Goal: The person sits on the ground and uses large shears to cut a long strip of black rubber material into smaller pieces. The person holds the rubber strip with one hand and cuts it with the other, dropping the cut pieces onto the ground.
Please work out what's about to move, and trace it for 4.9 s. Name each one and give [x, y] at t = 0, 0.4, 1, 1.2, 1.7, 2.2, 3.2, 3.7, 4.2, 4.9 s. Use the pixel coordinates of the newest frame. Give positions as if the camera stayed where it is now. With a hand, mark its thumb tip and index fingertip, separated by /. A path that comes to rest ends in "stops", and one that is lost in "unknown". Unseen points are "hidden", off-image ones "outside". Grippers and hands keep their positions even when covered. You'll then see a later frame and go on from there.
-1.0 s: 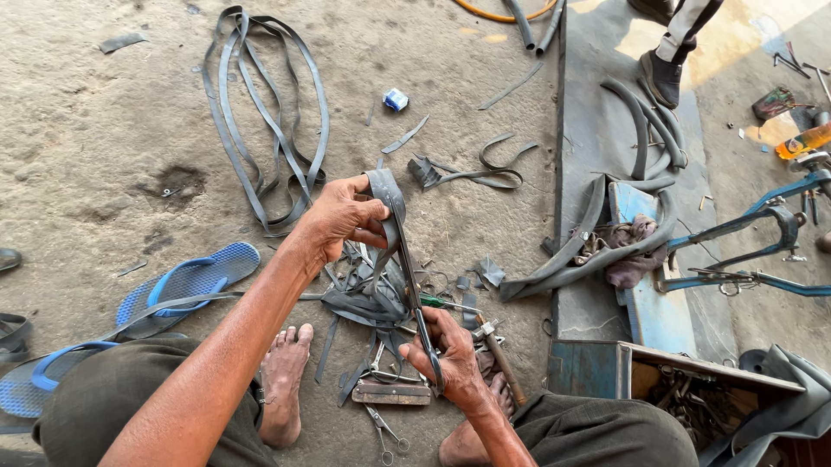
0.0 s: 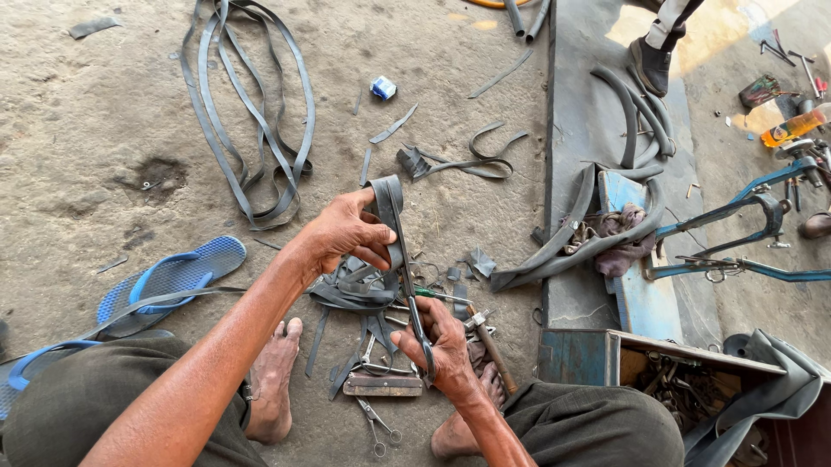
long black rubber strip: [388, 208] [376, 193] [394, 210] [394, 209] [375, 194] [395, 211] [383, 210] [389, 201] [395, 209] [396, 211]
left hand: [392, 236]/[395, 208] [374, 210]/[378, 187] [395, 237]/[398, 199] [393, 237]/[398, 203] [373, 206]/[377, 182] [395, 236]/[394, 196] [382, 211]/[387, 206] [392, 232]/[395, 184] [399, 239]/[392, 183] [396, 243]/[391, 185]

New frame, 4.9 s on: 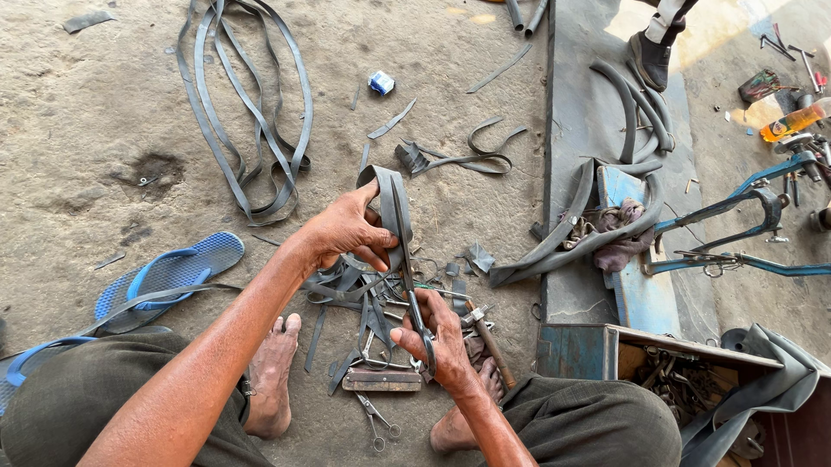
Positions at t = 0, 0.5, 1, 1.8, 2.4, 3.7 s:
long black rubber strip: [393, 206] [390, 204] [378, 191] [399, 200] [393, 196] [391, 197]
left hand: [393, 239]/[389, 181] [395, 239]/[399, 200] [376, 203]/[379, 169] [397, 229]/[386, 175] [390, 216]/[380, 171] [389, 220]/[387, 175]

